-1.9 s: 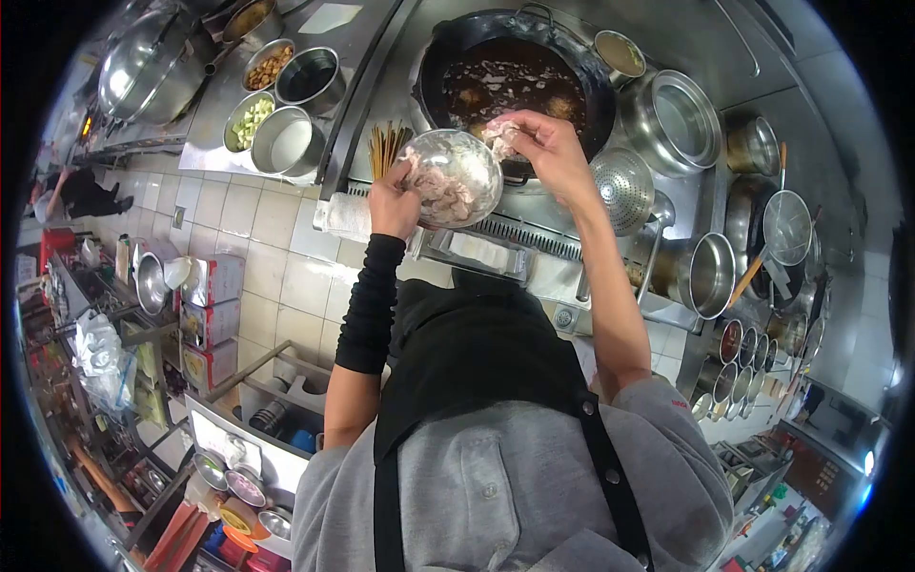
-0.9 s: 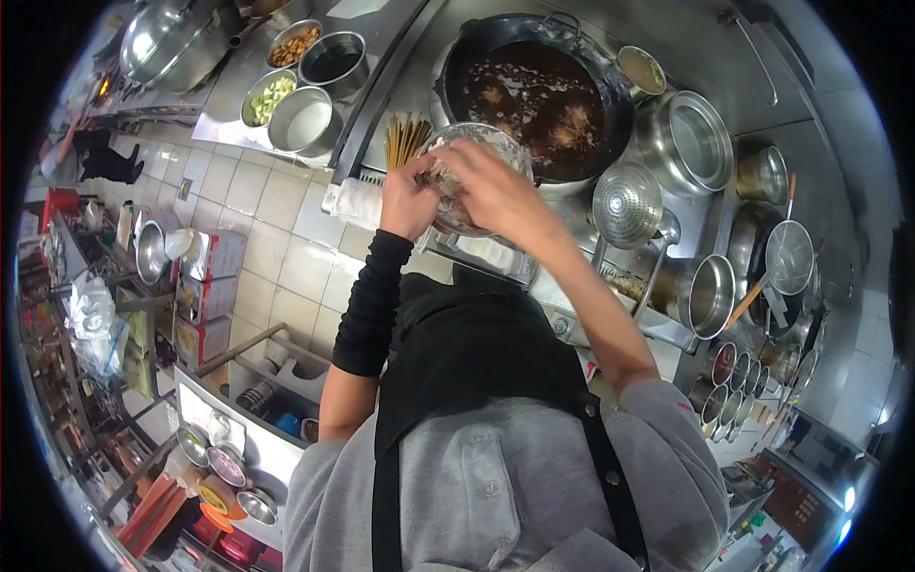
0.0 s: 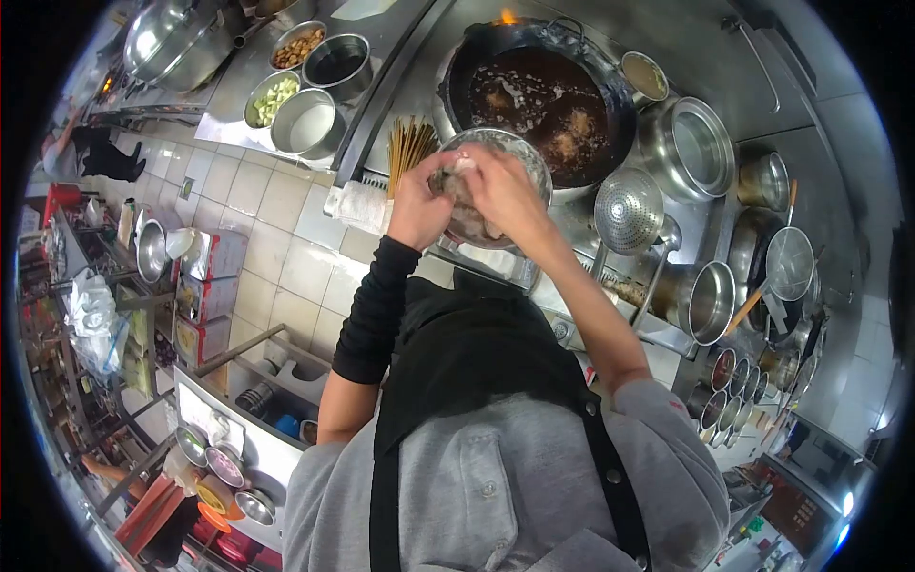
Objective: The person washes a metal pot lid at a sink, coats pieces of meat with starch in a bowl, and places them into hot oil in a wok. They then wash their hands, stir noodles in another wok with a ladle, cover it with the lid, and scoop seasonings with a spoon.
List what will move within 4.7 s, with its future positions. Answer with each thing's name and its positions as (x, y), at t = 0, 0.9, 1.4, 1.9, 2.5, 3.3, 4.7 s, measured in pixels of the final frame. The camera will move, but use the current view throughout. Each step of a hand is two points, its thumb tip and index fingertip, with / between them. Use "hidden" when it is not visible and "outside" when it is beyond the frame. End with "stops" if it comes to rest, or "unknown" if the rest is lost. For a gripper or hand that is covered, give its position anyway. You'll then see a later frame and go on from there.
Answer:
steel mixing bowl with starch: (495, 186) (452, 173) (489, 174) (477, 183) (452, 173) (476, 164) (455, 176)
starch-coated meat piece: hidden hidden (466, 180) (560, 138) hidden hidden hidden
left hand: (442, 190)/(456, 152) (414, 206)/(411, 145) (454, 199)/(471, 161) (455, 194)/(457, 176) (419, 198)/(420, 148) (442, 174)/(450, 163) (419, 207)/(432, 149)
right hand: (478, 173)/(467, 151) (513, 148)/(504, 136) (464, 185)/(457, 173) (566, 134)/(561, 129) (515, 157)/(501, 148) (484, 142)/(481, 128) (482, 188)/(475, 161)

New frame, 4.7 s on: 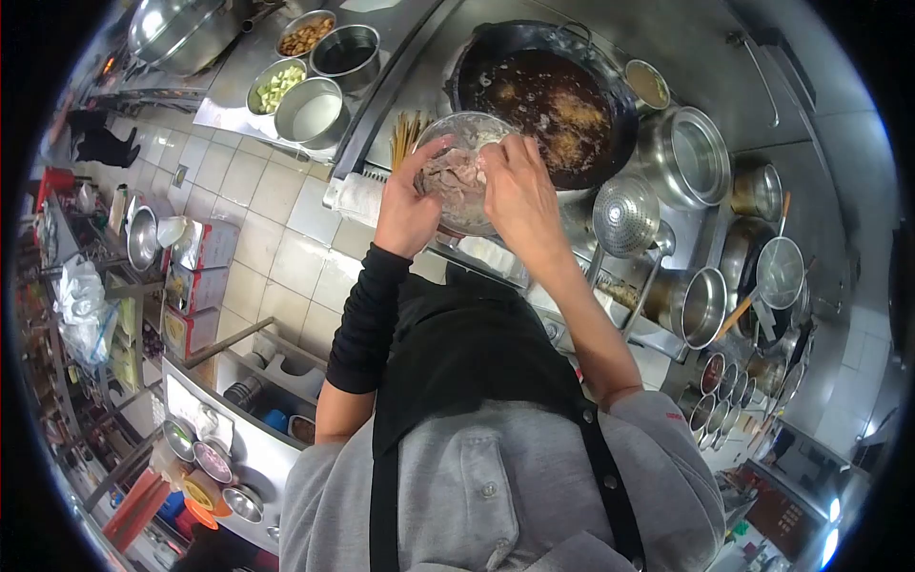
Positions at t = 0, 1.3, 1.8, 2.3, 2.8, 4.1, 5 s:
steel mixing bowl with starch: (469, 172) (481, 178) (441, 180) (459, 193) (461, 188) (451, 187) (470, 189)
starch-coated meat piece: hidden (555, 129) (507, 138) (507, 138) hidden hidden hidden
starch-coated meat piece: hidden hidden hidden hidden hidden (477, 96) (521, 94)
left hand: (431, 200)/(448, 143) (445, 189)/(456, 148) (409, 203)/(411, 153) (420, 212)/(431, 165) (429, 208)/(435, 151) (413, 202)/(421, 165) (436, 203)/(447, 159)
right hand: (497, 184)/(492, 158) (566, 136)/(561, 119) (548, 147)/(535, 127) (548, 159)/(545, 144) (476, 213)/(455, 193) (485, 92)/(476, 83) (486, 182)/(482, 161)

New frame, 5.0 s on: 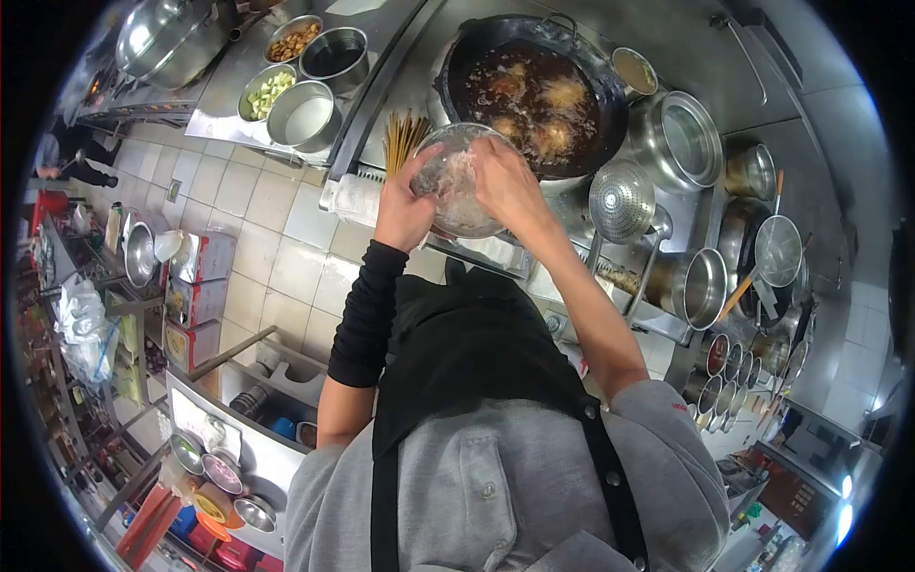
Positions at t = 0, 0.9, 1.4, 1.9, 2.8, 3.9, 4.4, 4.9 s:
steel mixing bowl with starch: (466, 179) (501, 173) (477, 181) (484, 178) (436, 341) (467, 270) (498, 213) (453, 188)
starch-coated meat piece: hidden (512, 162) (600, 149) hidden hidden hidden hidden hidden
starch-coated meat piece: hidden hidden hidden hidden hidden (446, 253) (503, 204) hidden
left hand: (434, 195)/(442, 151) (467, 184)/(479, 145) (435, 199)/(448, 156) (437, 206)/(454, 147) (373, 324)/(394, 265) (418, 285)/(442, 227) (466, 206)/(463, 192) (412, 204)/(414, 160)
right hand: (482, 171)/(476, 152) (522, 163)/(512, 144) (614, 137)/(613, 136) (514, 181)/(502, 157) (445, 457)/(425, 427) (454, 262)/(465, 247) (530, 201)/(527, 185) (479, 84)/(468, 71)

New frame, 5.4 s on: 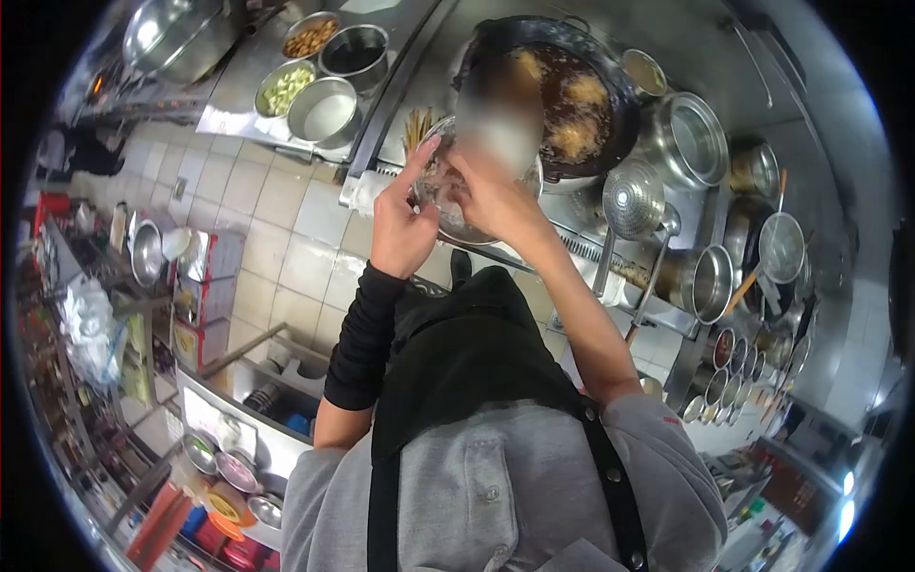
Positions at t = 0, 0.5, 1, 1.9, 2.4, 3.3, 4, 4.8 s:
steel mixing bowl with starch: (476, 183) (519, 174) (476, 178) (506, 161) (533, 172) (541, 169) (537, 171) (291, 467)
starch-coated meat piece: hidden (501, 167) (535, 127) hidden hidden hidden hidden hidden
left hand: (427, 207)/(436, 143) (468, 191)/(486, 140) (433, 191)/(441, 152) (460, 186)/(472, 131) (494, 185)/(511, 133) (504, 184)/(516, 142) (501, 185)/(511, 144) (314, 478)/(298, 483)
right hand: (468, 177)/(455, 150) (512, 180)/(507, 157) (533, 121)/(532, 113) (540, 147)/(539, 124) (535, 181)/(528, 161) (539, 174)/(540, 165) (528, 166)/(526, 160) (668, 140)/(657, 107)

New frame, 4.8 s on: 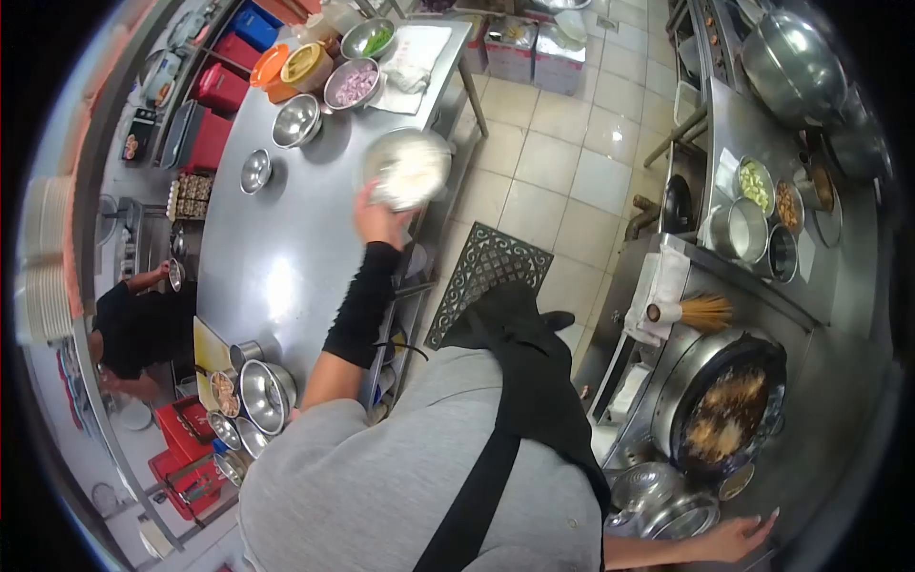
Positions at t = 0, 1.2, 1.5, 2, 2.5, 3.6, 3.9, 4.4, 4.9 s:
left hand: (393, 200)/(380, 176) (545, 452)/(544, 445) (535, 445)/(535, 440) (531, 432)/(529, 428) (461, 516)/(465, 517) (356, 568)/(357, 567) outside outside outside
right hand: (769, 517)/(780, 507) outside outside (432, 565)/(437, 564) outside outside outside outside outside

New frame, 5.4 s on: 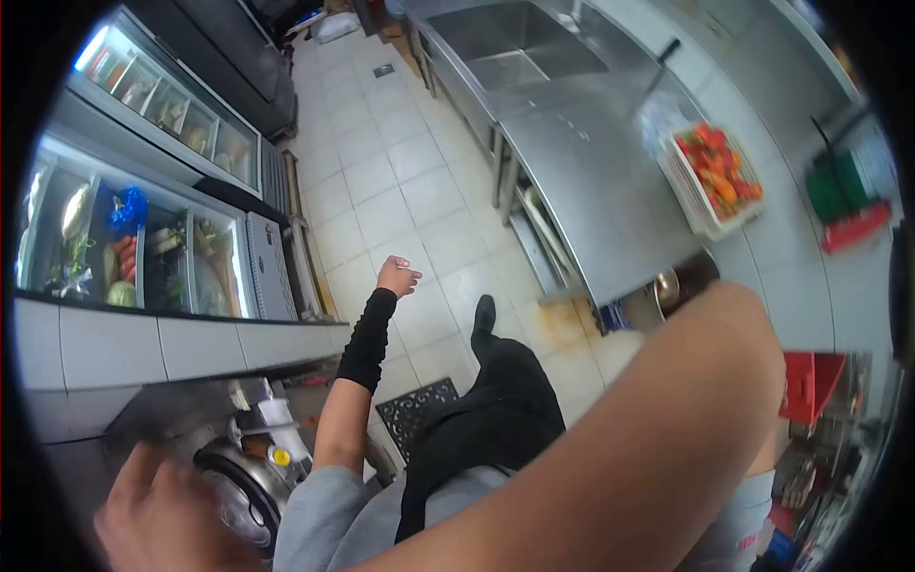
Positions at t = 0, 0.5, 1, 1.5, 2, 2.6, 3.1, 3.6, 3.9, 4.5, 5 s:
left hand: (409, 267)/(405, 261) (355, 114)/(348, 122) outside (564, 19)/(567, 21) (566, 18)/(569, 22) (551, 22)/(553, 26) (540, 29)/(539, 32) (537, 27)/(534, 29) (533, 21)/(535, 25) (539, 26)/(541, 28) (540, 21)/(542, 24)
right hand: (209, 530)/(195, 501) (424, 25)/(427, 31) (513, 60)/(510, 62) (480, 37)/(479, 38) (515, 26)/(517, 29) (534, 20)/(533, 19) (532, 30)/(532, 31) (533, 36)/(533, 36) (539, 20)/(540, 20) (540, 16)/(537, 15) (539, 9)/(536, 7)

